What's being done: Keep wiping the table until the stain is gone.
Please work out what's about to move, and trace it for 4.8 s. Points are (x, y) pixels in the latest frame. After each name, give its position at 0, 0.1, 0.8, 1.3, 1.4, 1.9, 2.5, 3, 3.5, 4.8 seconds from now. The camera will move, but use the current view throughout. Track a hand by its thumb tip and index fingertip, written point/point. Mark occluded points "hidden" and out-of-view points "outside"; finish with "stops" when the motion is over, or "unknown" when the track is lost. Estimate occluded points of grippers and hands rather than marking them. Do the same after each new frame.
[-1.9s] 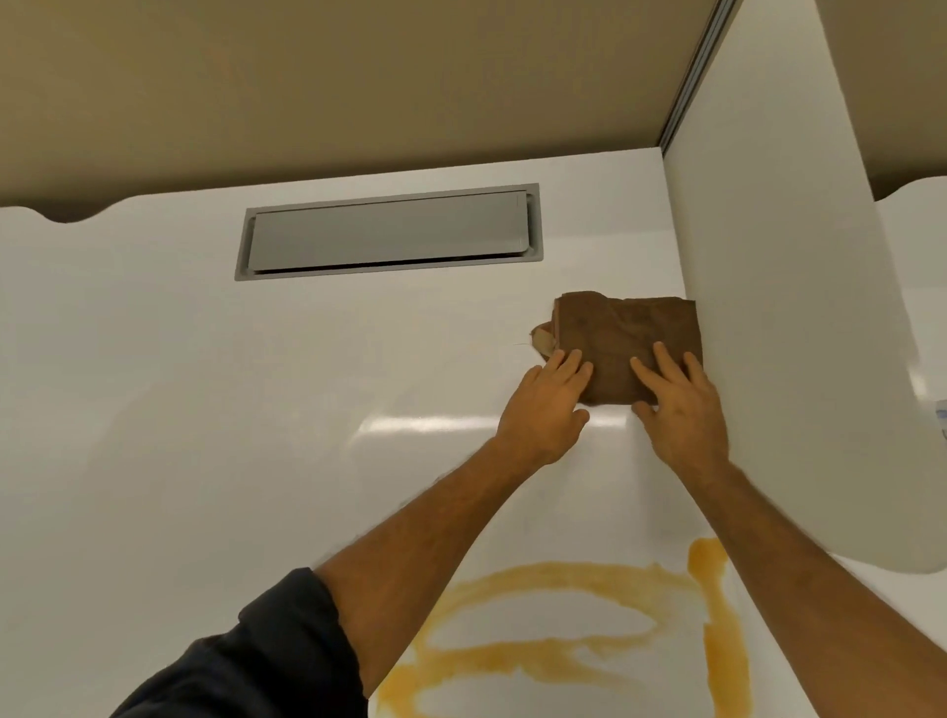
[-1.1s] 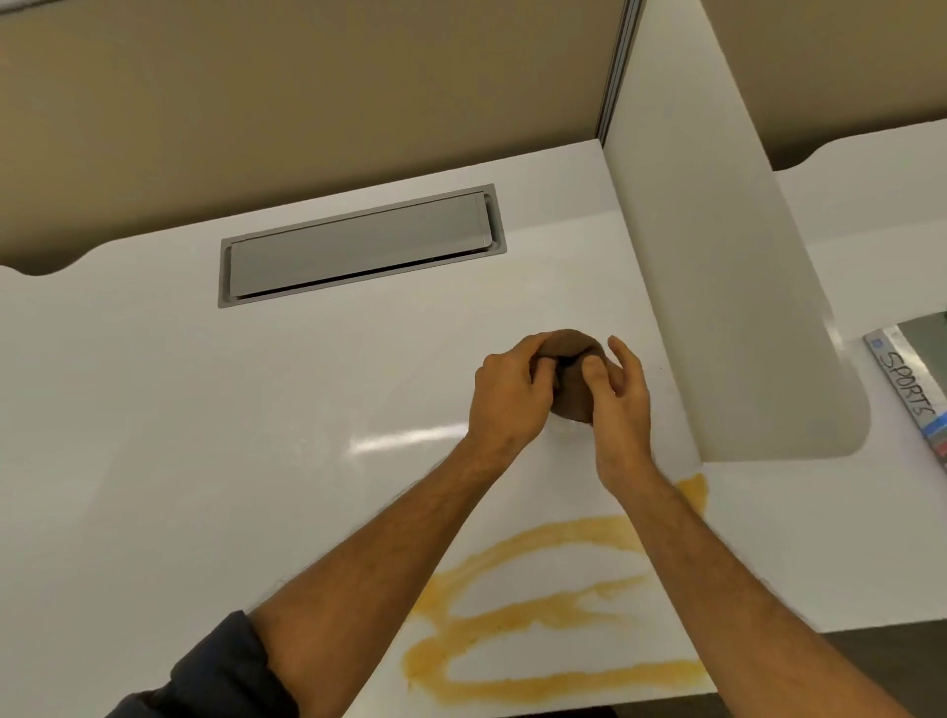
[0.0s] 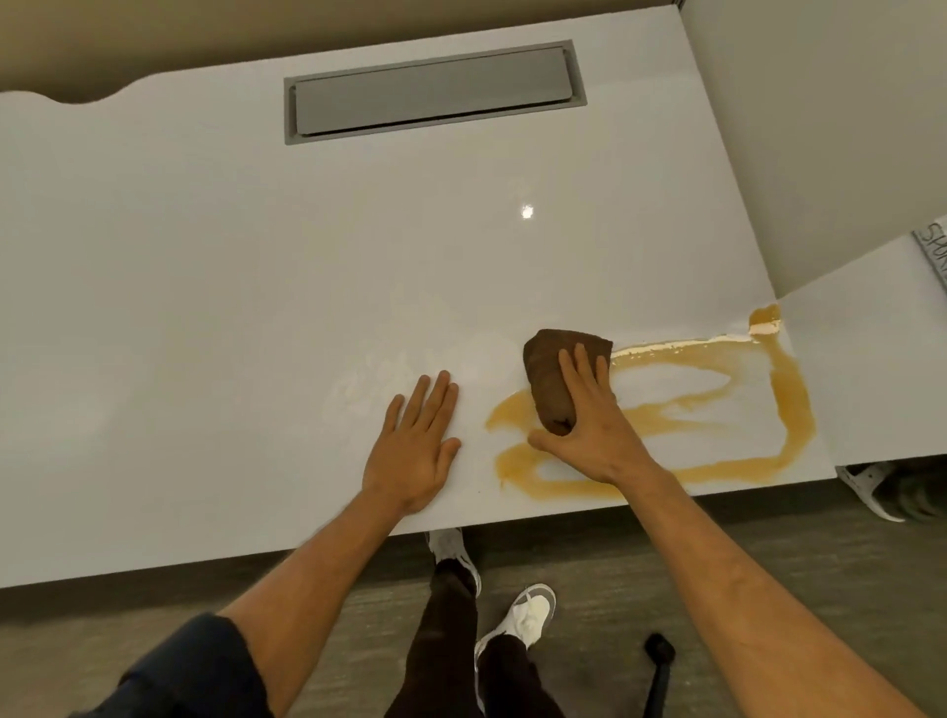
brown rag: (559, 373) (560, 366) (498, 376) (593, 385) (591, 370) (499, 344) (561, 456) (541, 443) (508, 503) (494, 502)
right hand: (528, 436)/(564, 353) (516, 417)/(563, 345) (512, 421)/(499, 366) (590, 412)/(611, 361) (562, 410)/(605, 356) (495, 393)/(490, 338) (529, 508)/(561, 443) (529, 478)/(555, 420) (534, 515)/(524, 458) (508, 534)/(488, 484)

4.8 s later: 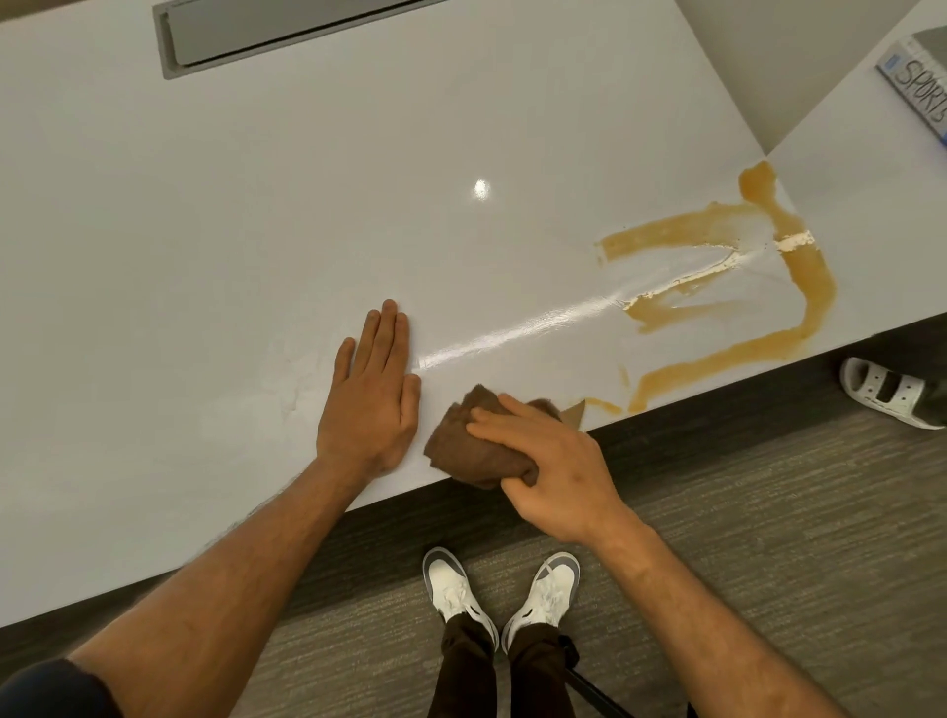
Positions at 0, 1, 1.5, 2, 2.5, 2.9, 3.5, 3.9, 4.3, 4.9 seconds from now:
brown rag: (482, 438) (478, 366) (627, 290) (574, 248) (488, 409) (720, 314) (604, 217) (469, 327) (604, 318) (612, 192)
right hand: (506, 473)/(471, 415) (466, 423)/(474, 338) (628, 320)/(662, 244) (569, 275)/(587, 203) (516, 433)/(494, 375) (685, 344)/(743, 279) (591, 232)/(617, 181) (491, 368)/(467, 304) (645, 317)/(644, 264) (586, 213)/(633, 159)

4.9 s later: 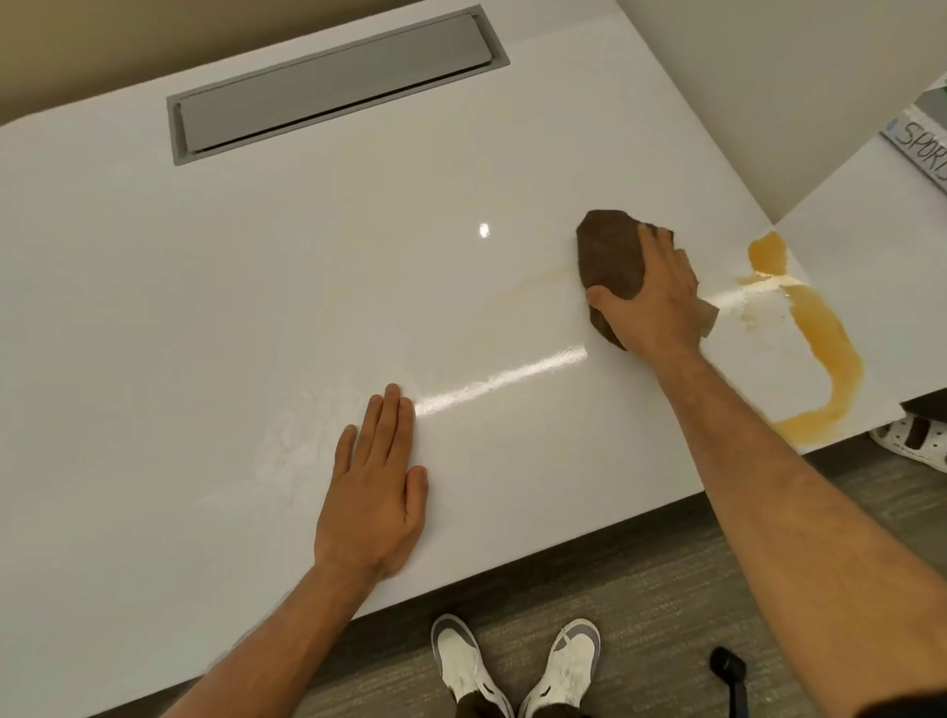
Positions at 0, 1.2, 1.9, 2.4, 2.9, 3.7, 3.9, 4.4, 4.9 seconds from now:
brown rag: (618, 266) (662, 440) (790, 396) (720, 381) (648, 360) (710, 264) (645, 231) (502, 305) (683, 393)
left hand: (413, 464)/(400, 402) (412, 463)/(402, 401) (578, 400)/(547, 332) (578, 400)/(551, 331) (559, 373)/(526, 321) (444, 339)/(430, 284) stops
right hand: (593, 288)/(638, 233) (668, 479)/(679, 411) (781, 429)/(823, 372) (697, 417)/(739, 356) (663, 370)/(685, 315) (685, 289)/(744, 247) (623, 256)/(664, 206) (514, 356)/(499, 302) (701, 414)/(707, 348)

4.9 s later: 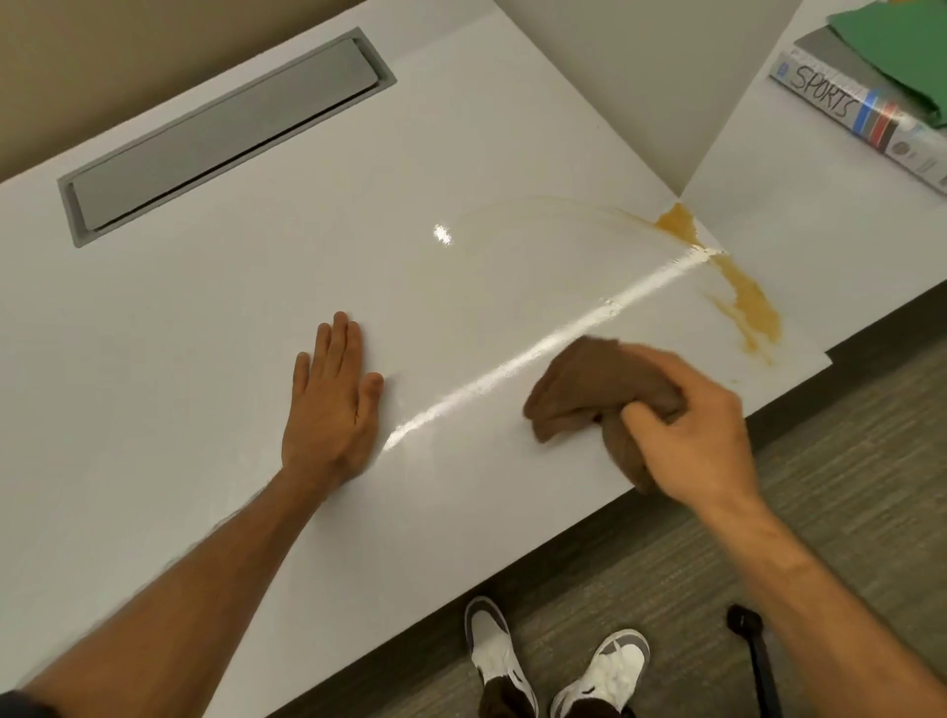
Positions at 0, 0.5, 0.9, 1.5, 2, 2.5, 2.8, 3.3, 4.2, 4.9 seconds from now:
brown rag: (604, 391) (641, 221) (500, 178) (443, 402) (468, 557) (746, 328) (708, 334) (628, 420) (631, 262) (669, 270)
left hand: (366, 373)/(347, 324) (368, 377)/(348, 324) (370, 377)/(349, 324) (369, 376)/(348, 323) (371, 377)/(349, 323) (378, 378)/(348, 325) (381, 380)/(351, 327) (497, 378)/(479, 317) (507, 373)/(489, 309) (496, 373)/(488, 313)
right hand: (626, 407)/(616, 343) (639, 234)/(691, 203) (489, 213)/(513, 160) (475, 422)/(432, 383) (498, 575)/(451, 526) (741, 365)/(794, 304) (702, 379)/(739, 313) (653, 431)/(662, 370) (641, 293)/(645, 235) (647, 314)/(672, 249)

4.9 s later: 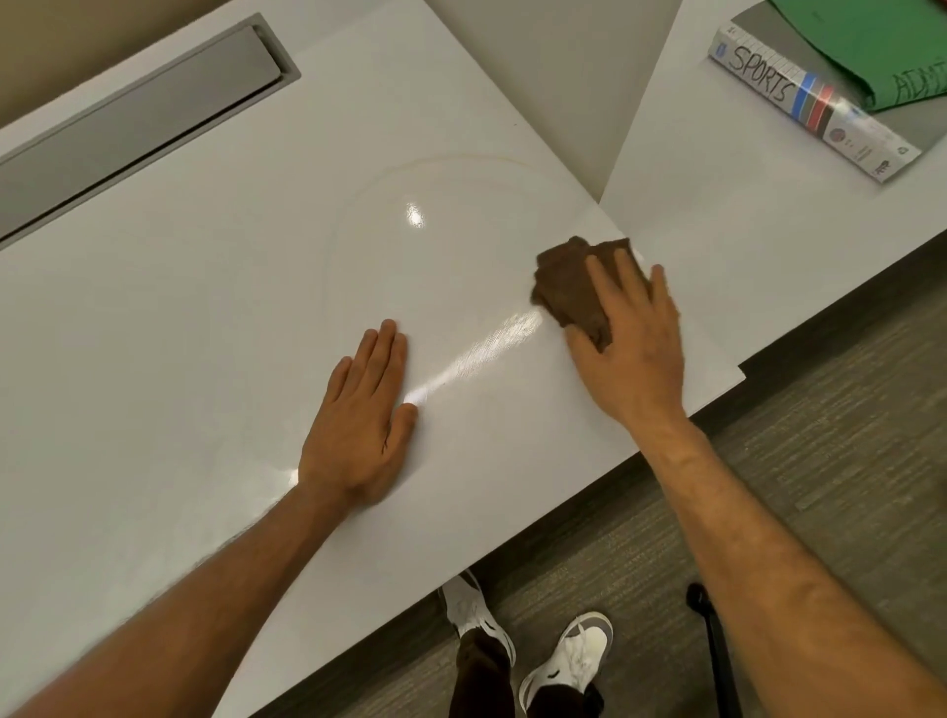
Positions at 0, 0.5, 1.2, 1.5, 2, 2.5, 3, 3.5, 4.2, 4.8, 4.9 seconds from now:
brown rag: (580, 284) (467, 471) (488, 156) (374, 167) (352, 308) (486, 447) (632, 444) (644, 370) (433, 560) (444, 646) (416, 644)
left hand: (405, 400)/(396, 335) (406, 396)/(395, 337) (414, 397)/(397, 337) (416, 397)/(398, 337) (403, 389)/(352, 321) (413, 396)/(374, 328) stops
right hand: (560, 331)/(584, 262) (480, 509)/(455, 463) (480, 159)/(505, 119) (379, 186)/(371, 133) (384, 336)/(329, 310) (509, 475)/(466, 444) (659, 465)/(648, 404) (623, 403)/(659, 343) (417, 621)/(411, 559) (421, 655)/(478, 622) (394, 653)/(458, 622)

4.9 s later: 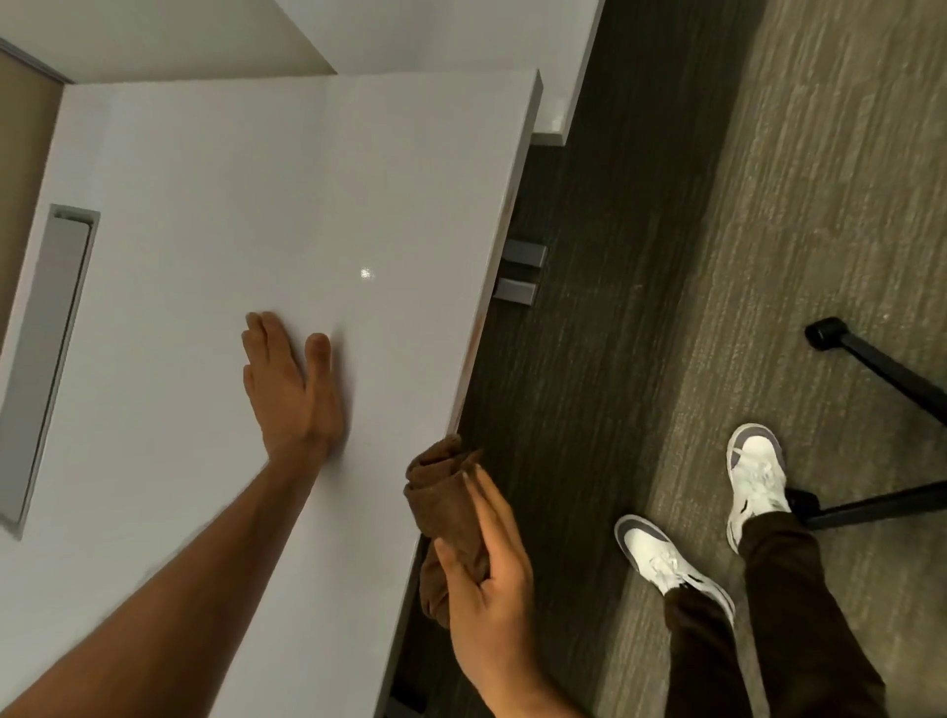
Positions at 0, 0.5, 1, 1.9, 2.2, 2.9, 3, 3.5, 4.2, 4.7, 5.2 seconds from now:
brown rag: (447, 515) (472, 394) (432, 488) (513, 280) (513, 369) (513, 198) (522, 176) (477, 322) (527, 126) (523, 76) (521, 72)
left hand: (307, 339)/(258, 317) (309, 341)/(258, 319) (310, 340)/(258, 320) (367, 335)/(318, 278) (434, 272)/(390, 222) (432, 272)/(388, 222) (432, 270)/(389, 221) (427, 268)/(390, 222) (431, 269)/(390, 221) (434, 271)/(390, 221) (388, 143)/(367, 134)
right hand: (439, 537)/(466, 470) (467, 409)/(491, 351) (414, 512)/(451, 449) (512, 306)/(550, 248) (505, 390)/(557, 325) (501, 211)/(540, 149) (509, 193)/(549, 130) (463, 342)/(501, 280) (514, 154)/(548, 85) (519, 118)/(528, 40) (529, 112)/(515, 38)

